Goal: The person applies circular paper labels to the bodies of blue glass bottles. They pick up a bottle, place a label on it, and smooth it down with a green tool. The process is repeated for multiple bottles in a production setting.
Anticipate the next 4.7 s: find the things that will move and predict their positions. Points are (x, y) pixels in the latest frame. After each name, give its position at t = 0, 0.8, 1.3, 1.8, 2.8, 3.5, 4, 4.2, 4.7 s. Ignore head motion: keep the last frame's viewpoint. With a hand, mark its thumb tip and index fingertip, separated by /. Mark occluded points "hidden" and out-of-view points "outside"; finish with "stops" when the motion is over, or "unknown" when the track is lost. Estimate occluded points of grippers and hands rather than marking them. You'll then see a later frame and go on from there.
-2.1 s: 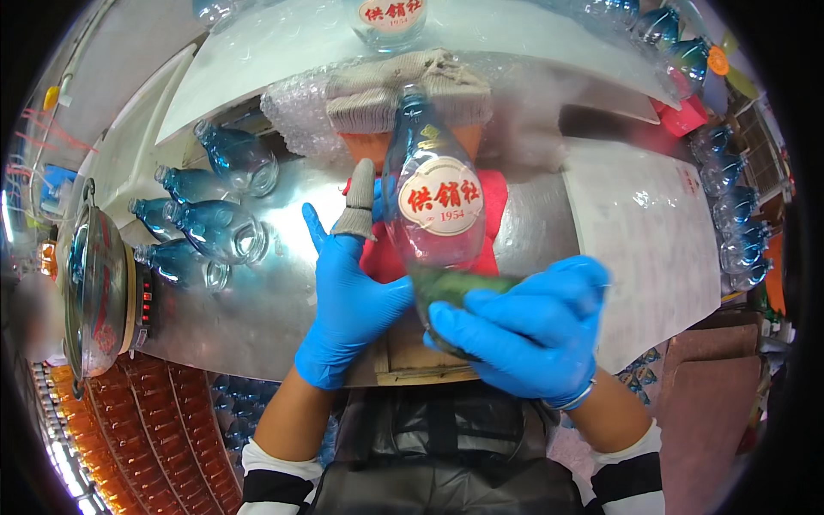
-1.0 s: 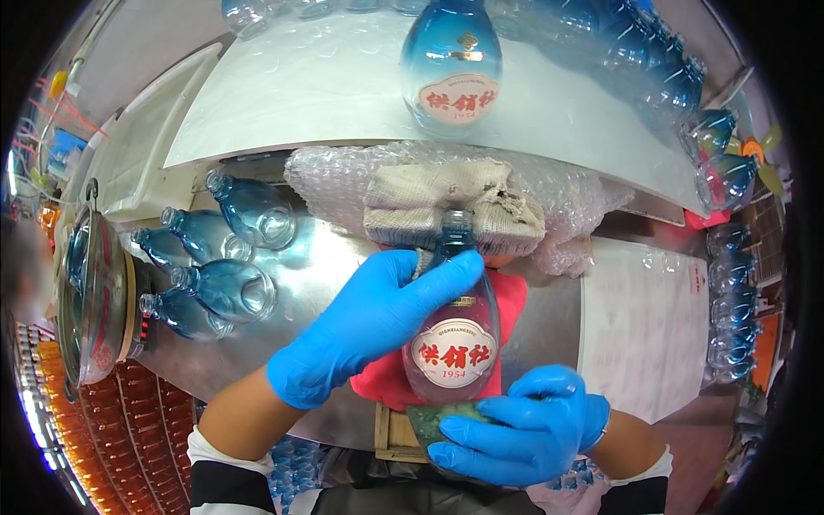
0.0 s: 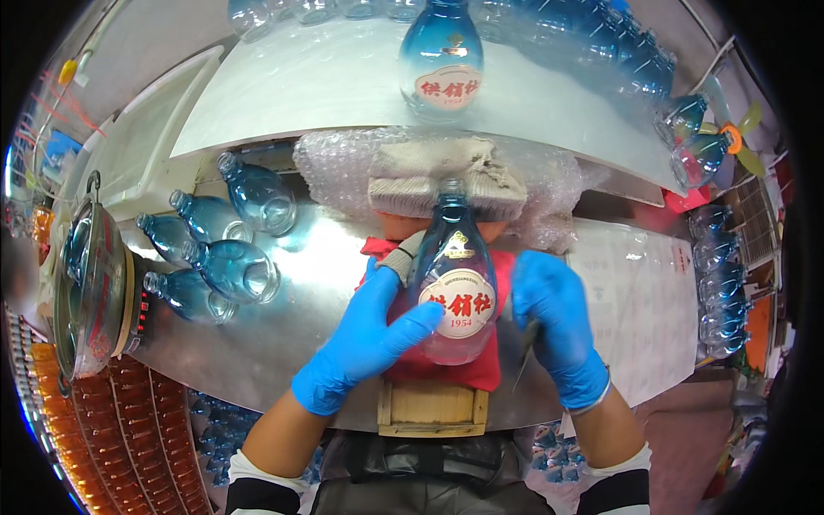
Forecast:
green scraper: (527, 348) (512, 351) (534, 343) (521, 295) (516, 322) (529, 328) (492, 351) (496, 361) (555, 352)
left hand: (438, 311)/(421, 240) (433, 308)/(432, 248) (417, 301)/(420, 239) (487, 363)/(430, 267) (465, 370)/(422, 291) (462, 357)/(466, 304) (444, 312)/(428, 229) (447, 319)/(429, 234) (483, 380)/(447, 284)
right hand: (508, 288)/(522, 291) (467, 315)/(487, 286) (487, 300)/(496, 290) (534, 271)/(539, 261) (517, 308)/(539, 323) (541, 308)/(543, 309) (503, 388)/(486, 382) (497, 397)/(488, 392) (524, 370)/(553, 337)

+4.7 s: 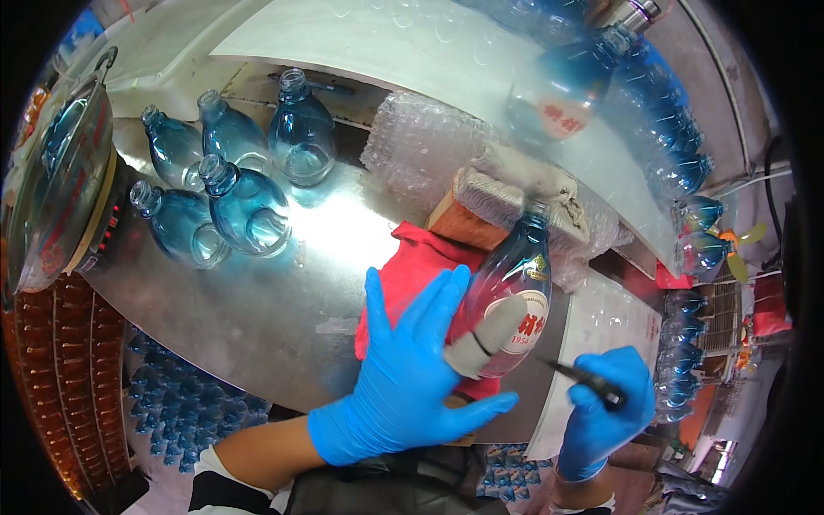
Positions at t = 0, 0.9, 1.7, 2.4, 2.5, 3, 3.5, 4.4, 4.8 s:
blue glass bottle with label: (507, 299) (507, 296) (507, 297) (499, 294) (498, 293) (497, 291) (495, 291) (492, 286) (501, 291)
green scraper: (586, 380) (597, 312) (598, 313) (592, 332) (586, 330) (504, 386) (524, 396) (519, 367) (523, 365)
left hand: (501, 394)/(502, 296) (507, 379)/(488, 288) (480, 377)/(487, 323) (466, 370)/(471, 303) (461, 368)/(459, 290) (467, 307)/(465, 247) (457, 311)/(465, 238) (478, 363)/(460, 285) (479, 358)/(465, 289)
right hand: (555, 391)/(585, 366) (583, 325)/(595, 293) (594, 312)/(609, 289) (584, 335)/(608, 314) (597, 327)/(605, 308) (501, 330)/(525, 335) (519, 333)/(515, 331) (528, 367)/(534, 360) (512, 393)/(520, 387)

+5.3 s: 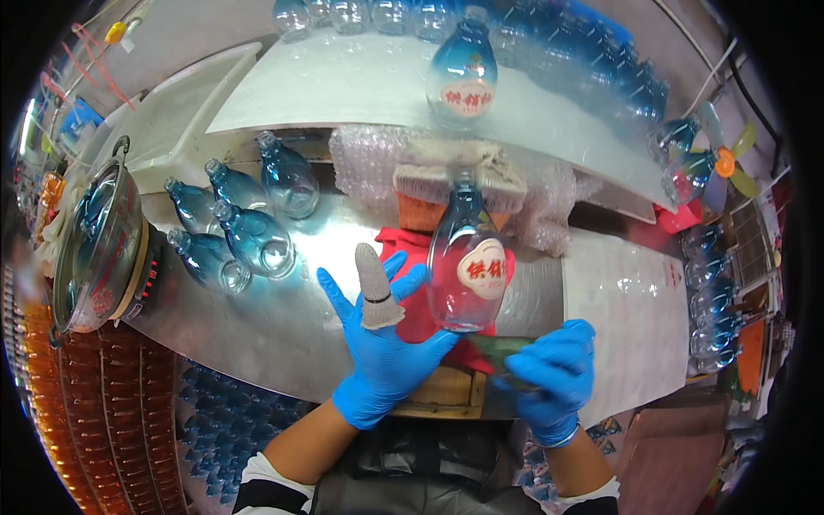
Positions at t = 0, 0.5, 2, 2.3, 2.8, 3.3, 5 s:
blue glass bottle with label: (466, 260) (416, 236) outside outside outside outside (517, 498)
green scraper: (505, 354) (548, 297) outside outside outside outside (493, 505)
left hand: (464, 330)/(406, 256) (392, 278)/(371, 228) outside/(630, 504) outside outside/(624, 512) outside/(627, 508) (647, 433)/(641, 391)
right hand: (506, 376)/(506, 365) (559, 275)/(552, 270) outside outside outside outside (516, 503)/(515, 504)

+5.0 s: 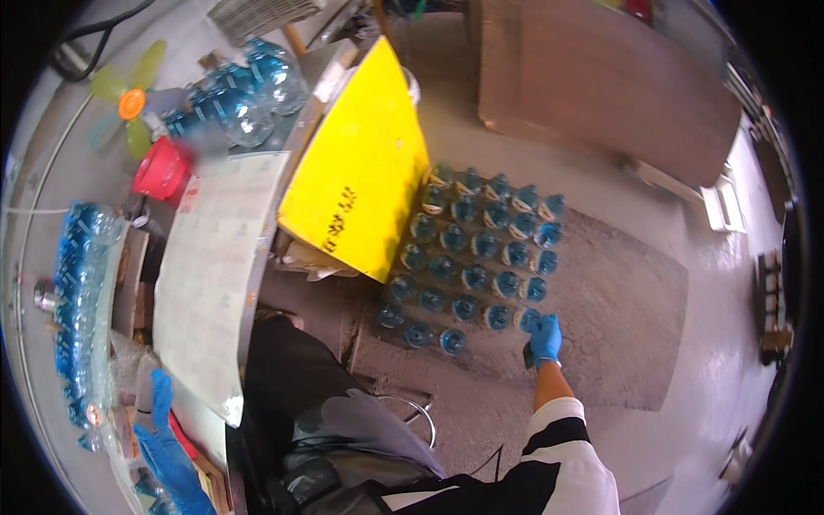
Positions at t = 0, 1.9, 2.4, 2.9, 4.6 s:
green scraper: (528, 354) hidden hidden hidden (236, 187)
round label with red characters: (191, 193) hidden hidden hidden (198, 215)
left hand: (140, 424)/(154, 385) outside unknown

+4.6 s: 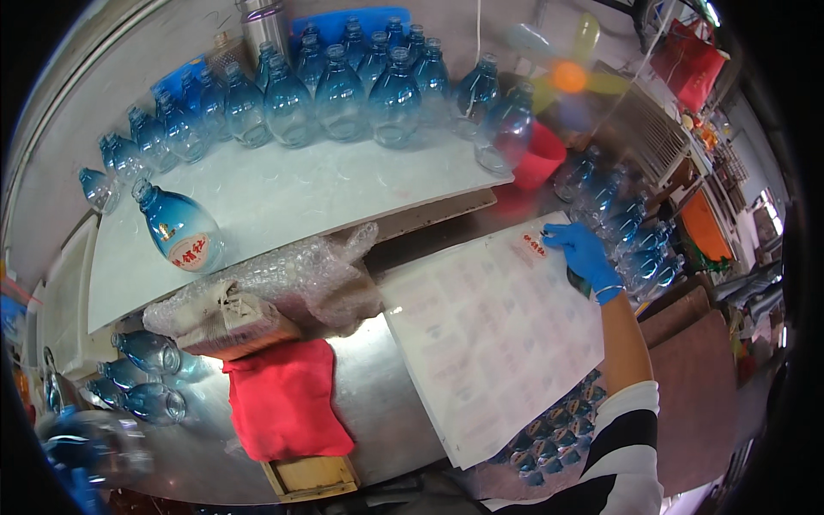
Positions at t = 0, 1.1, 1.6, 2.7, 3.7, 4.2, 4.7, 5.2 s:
green scraper: (578, 278) (570, 232) (370, 420) (310, 457) (326, 439) (324, 444) (324, 446) (355, 399)
blue glass bottle: (97, 444) (249, 379) (256, 376) (245, 378) stops
round label with red characters: (533, 245) (530, 212) (318, 415) (255, 394) (252, 384) stops
left hand: (81, 448)/(63, 420) (286, 437)/(221, 383) (288, 427)/(225, 361) (227, 363)/(248, 351) (237, 421)/(233, 362) (242, 419)/(233, 360) stops
right hand: (558, 243)/(548, 232) (545, 203)/(545, 202) (323, 399)/(307, 386) (268, 414)/(293, 409) (283, 400)/(293, 395) (279, 404)/(292, 398) (281, 407)/(289, 396) (351, 369)/(338, 364)

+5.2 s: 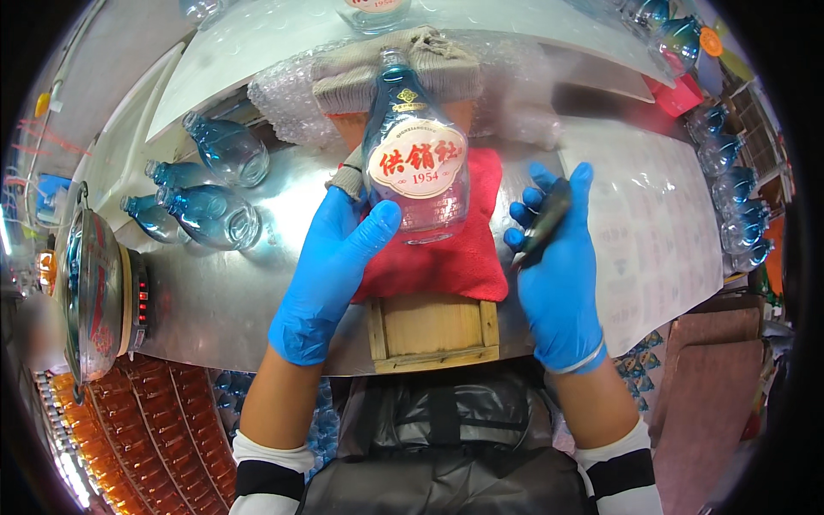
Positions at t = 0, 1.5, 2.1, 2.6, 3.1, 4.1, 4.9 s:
green scraper: (545, 223) (450, 237) (477, 226) (393, 320) (365, 312) (393, 325) (448, 84)
blue glass bottle: (413, 154) (416, 153) (414, 166) (420, 169) (416, 166) (413, 157) (415, 171)
round label with red characters: (417, 160) (434, 154) (418, 179) (424, 189) (423, 197) (420, 185) (421, 191)
left hand: (401, 204)/(378, 144) (435, 205)/(339, 111) (444, 252)/(342, 128) (393, 145)/(409, 133) (422, 123)/(435, 140) (376, 126)/(408, 125) (431, 267)/(355, 140)
right hand: (564, 174)/(530, 175) (435, 306)/(409, 291) (513, 264)/(486, 259) (450, 337)/(398, 334) (420, 323)/(378, 313) (447, 324)/(405, 291) (452, 104)/(426, 73)

